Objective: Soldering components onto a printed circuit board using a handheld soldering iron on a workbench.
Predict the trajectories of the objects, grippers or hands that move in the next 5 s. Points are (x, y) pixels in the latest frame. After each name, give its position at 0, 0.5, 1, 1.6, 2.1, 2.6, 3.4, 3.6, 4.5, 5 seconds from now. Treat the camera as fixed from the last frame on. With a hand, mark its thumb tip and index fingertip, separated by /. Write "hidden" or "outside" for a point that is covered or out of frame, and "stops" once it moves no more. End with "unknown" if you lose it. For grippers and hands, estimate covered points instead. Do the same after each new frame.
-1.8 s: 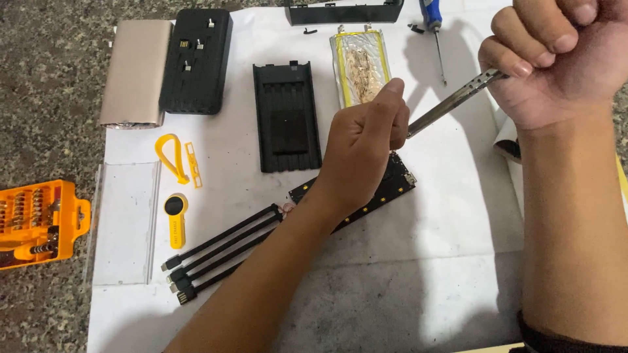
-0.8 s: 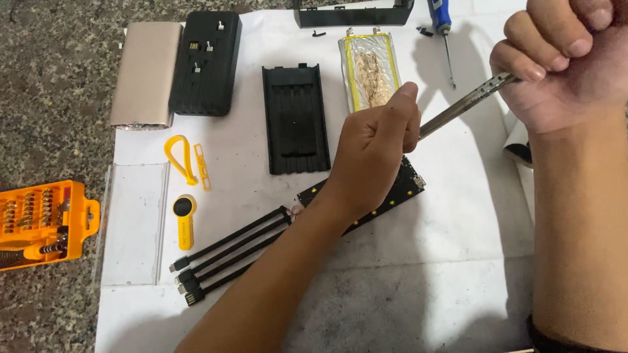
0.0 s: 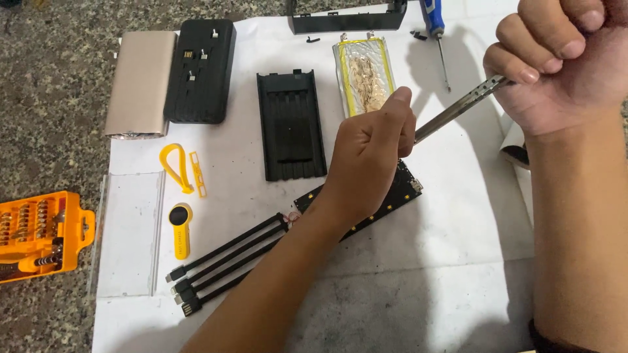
blue-handled soldering iron: (526, 68) (527, 68) (525, 69) (525, 69) (524, 69) (522, 69) (526, 68) (528, 66) (549, 53) (544, 59)
right hand: outside/(593, 36) outside/(594, 36) (597, 3)/(597, 35) (595, 6)/(596, 36) (595, 10)/(596, 36) (588, 9)/(595, 38) outside/(596, 32) outside/(597, 31) outside/(615, 22) outside/(610, 25)

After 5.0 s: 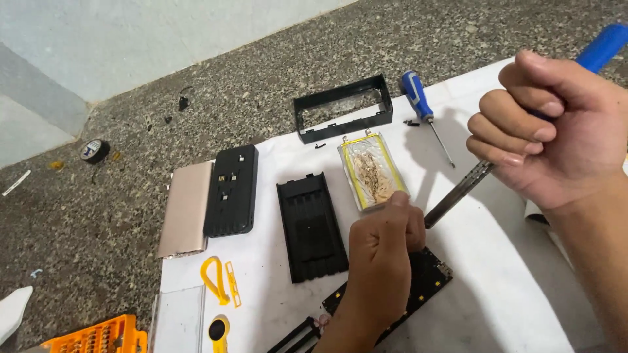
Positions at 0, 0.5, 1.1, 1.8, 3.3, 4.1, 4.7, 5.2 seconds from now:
blue-handled soldering iron: (510, 145) (514, 147) (532, 159) (580, 181) (567, 235) (571, 252) (586, 264) (577, 268)
metal tweezers: hidden hidden hidden hidden (385, 264) (374, 262) (379, 259) (375, 255)
left hand: (403, 196)/(389, 248) (404, 196)/(392, 249) (416, 204)/(405, 265) (443, 242)/(444, 258) (394, 269)/(384, 243) (385, 258)/(378, 252) (386, 261)/(387, 248) (381, 258)/(381, 247)
right hand: (520, 60)/(556, 113) (521, 62)/(559, 115) (548, 67)/(585, 127) (579, 99)/outside (548, 165)/(625, 225) (563, 168)/(597, 238) (573, 194)/outside (575, 195)/outside

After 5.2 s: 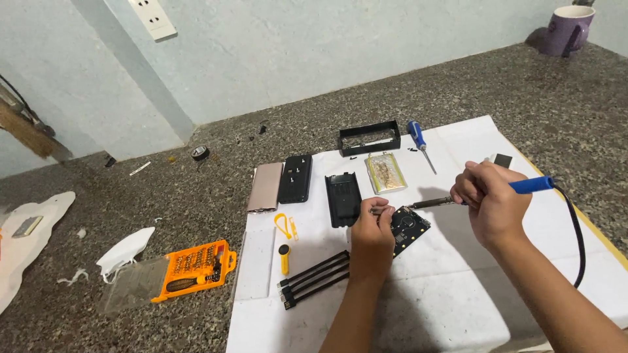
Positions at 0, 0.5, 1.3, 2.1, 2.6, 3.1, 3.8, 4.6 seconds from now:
blue-handled soldering iron: (471, 196) (470, 195) (466, 197) (468, 196) (467, 197) (468, 199) (470, 199) (471, 225)
right hand: (468, 164)/(494, 196) (466, 164)/(489, 195) (462, 166)/(489, 197) (462, 166)/(489, 197) (462, 167)/(488, 196) (462, 167)/(472, 197) (463, 167)/(466, 195) (528, 196)/(503, 217)

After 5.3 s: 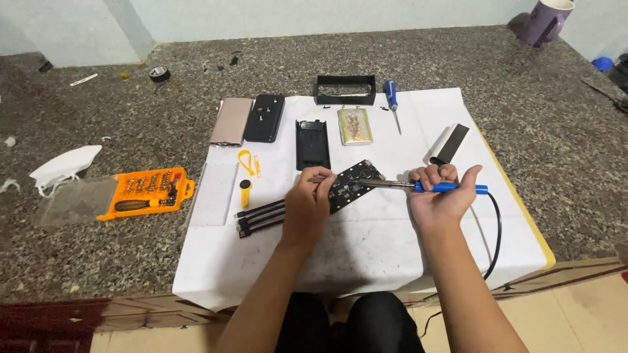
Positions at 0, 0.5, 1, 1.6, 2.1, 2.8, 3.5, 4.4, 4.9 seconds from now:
blue-handled soldering iron: (419, 186) (416, 188) (416, 188) (415, 188) (415, 189) (416, 188) (441, 191) (429, 187) (428, 189)
metal tweezers: (322, 179) (325, 183) (326, 183) (326, 182) (326, 183) (326, 183) (327, 183) (340, 188) (339, 188)
left hand: (329, 173)/(329, 175) (332, 178)/(332, 179) (333, 178)/(333, 180) (333, 177)/(333, 179) (332, 178)/(333, 179) (332, 177)/(333, 180) (334, 177)/(334, 180) (347, 182)/(350, 186) (348, 182)/(350, 186)
right hand: (480, 167)/(446, 176) (478, 164)/(444, 175) (476, 163)/(442, 175) (472, 162)/(442, 175) (473, 162)/(441, 175) (477, 164)/(444, 175) (505, 173)/(471, 178) (493, 163)/(456, 172) (470, 157)/(453, 177)

